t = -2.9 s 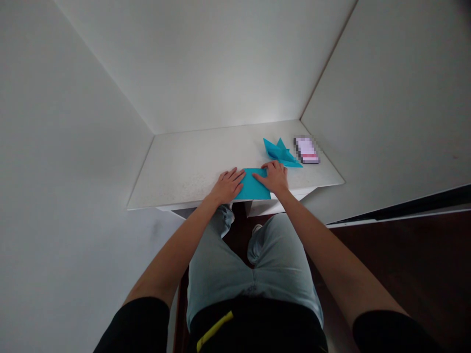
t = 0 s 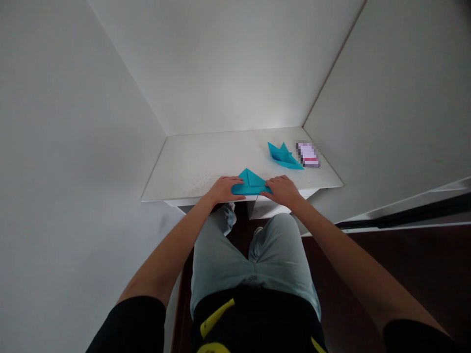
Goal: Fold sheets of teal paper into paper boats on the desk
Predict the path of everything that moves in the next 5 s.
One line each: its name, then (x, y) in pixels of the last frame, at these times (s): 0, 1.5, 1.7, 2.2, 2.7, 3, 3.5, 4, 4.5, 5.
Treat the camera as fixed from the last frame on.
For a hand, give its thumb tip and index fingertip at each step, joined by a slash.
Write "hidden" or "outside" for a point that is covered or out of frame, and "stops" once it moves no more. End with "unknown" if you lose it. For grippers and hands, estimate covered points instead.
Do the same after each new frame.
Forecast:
teal paper sheet folded into a boat: (249, 183) (247, 183) (248, 184) (248, 179) (250, 184) (246, 173) (244, 174) (244, 174) (245, 186) (245, 187)
left hand: (243, 196)/(244, 184) (237, 197)/(238, 182) (232, 197)/(236, 184) (230, 176)/(229, 178) (240, 184)/(243, 174) (262, 196)/(263, 185) (258, 187)/(257, 188) (256, 185)/(254, 180) (236, 199)/(238, 184) (229, 194)/(233, 190)
right hand: (260, 192)/(266, 189) (257, 201)/(258, 181) (262, 198)/(259, 184) (264, 175)/(269, 177) (264, 179)/(264, 174) (263, 181)/(263, 175) (262, 182)/(262, 174) (260, 183)/(259, 174) (261, 177)/(262, 171) (261, 179)/(261, 179)

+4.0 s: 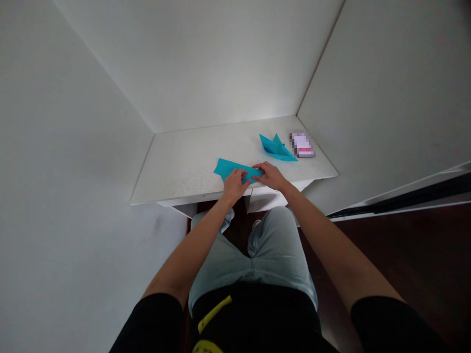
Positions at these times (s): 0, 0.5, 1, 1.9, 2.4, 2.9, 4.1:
teal paper sheet folded into a boat: (236, 170) (238, 181) (238, 182) (239, 181) (241, 184) (234, 185) (238, 173)
left hand: (249, 180)/(247, 175) (230, 196)/(230, 180) (221, 191)/(226, 187) (219, 182)/(222, 178) (219, 196)/(226, 184) (223, 197)/(226, 183) (224, 188)/(226, 180)
right hand: (254, 178)/(252, 168) (254, 172)/(255, 165) (254, 174)/(255, 174) (256, 175)/(251, 162) (266, 168)/(261, 167) (231, 192)/(231, 176) (257, 175)/(252, 172)

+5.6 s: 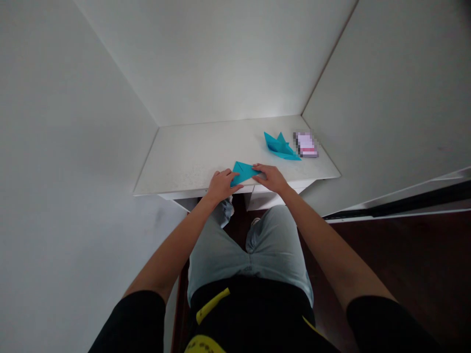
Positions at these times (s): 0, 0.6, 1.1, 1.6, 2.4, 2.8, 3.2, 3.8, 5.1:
teal paper sheet folded into a boat: (244, 173) (245, 174) (246, 173) (254, 164) (264, 165) (251, 171) (247, 173) (246, 173) (243, 174)
left hand: (240, 184)/(238, 176) (240, 187)/(240, 173) (238, 182)/(241, 168) (244, 176)/(250, 165) (254, 172)/(258, 161) (240, 167)/(241, 163) (233, 172)/(237, 167) (230, 175)/(236, 173) (235, 184)/(235, 173)
right hand: (252, 178)/(250, 169) (251, 181)/(249, 170) (251, 178)/(252, 165) (253, 168)/(259, 156) (258, 164)/(259, 168) (259, 168)/(255, 161) (258, 172)/(254, 166) (258, 173)/(254, 172) (251, 180)/(251, 173)

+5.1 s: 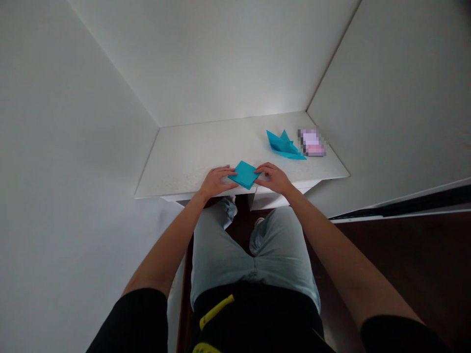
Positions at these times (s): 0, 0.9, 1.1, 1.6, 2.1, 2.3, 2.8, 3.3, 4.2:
left hand: (237, 185)/(237, 174) (233, 176)/(238, 169) (233, 176)/(238, 170) (232, 175)/(238, 170) (239, 185)/(239, 173) (232, 170)/(233, 171) (233, 179)/(235, 176) stops
right hand: (254, 180)/(254, 173) (246, 181)/(241, 170) (240, 189)/(235, 176) (255, 188)/(253, 173) (255, 173)/(258, 175) (254, 165)/(257, 168) (256, 176)/(250, 175) (245, 189)/(242, 175) (248, 170)/(254, 156)

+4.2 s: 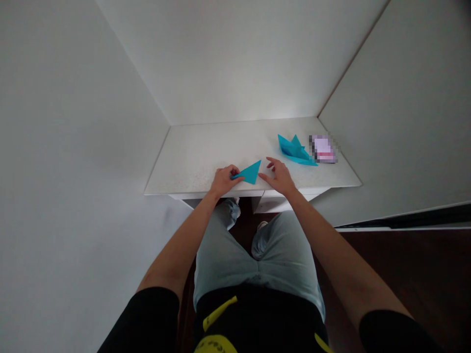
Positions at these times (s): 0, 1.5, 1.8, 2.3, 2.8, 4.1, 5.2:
teal paper sheet folded into a boat: (250, 174) (256, 167) (256, 167) (258, 170) (257, 169) (258, 159) (256, 163)
left hand: (242, 178)/(238, 174) (259, 176)/(255, 162) (258, 176)/(255, 161) (253, 175)/(255, 162) (252, 167)/(252, 165) (241, 156)/(239, 162) (243, 158)/(244, 163)
right hand: (258, 173)/(264, 159) (260, 172)/(258, 170) (260, 173)/(258, 168) (262, 172)/(259, 164) (265, 169)/(261, 167) (274, 156)/(277, 162) (265, 163)/(266, 175)

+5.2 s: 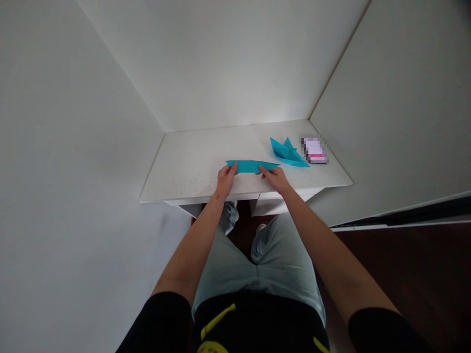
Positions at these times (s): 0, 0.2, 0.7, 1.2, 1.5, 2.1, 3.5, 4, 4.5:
teal paper sheet folded into a boat: (250, 167) (250, 167) (251, 166) (247, 169) (245, 171) (253, 160) (275, 166) (275, 166) (270, 166)
left hand: (237, 162)/(239, 167) (232, 160)/(235, 165) (229, 160)/(234, 166) (227, 159)/(233, 159) (230, 160)/(234, 160) (223, 175)/(211, 167) stops
right hand: (259, 167)/(261, 178) (258, 166)/(261, 179) (271, 159)/(262, 160) (264, 165)/(264, 163) (258, 175)/(258, 172) (266, 168)/(266, 168) unknown

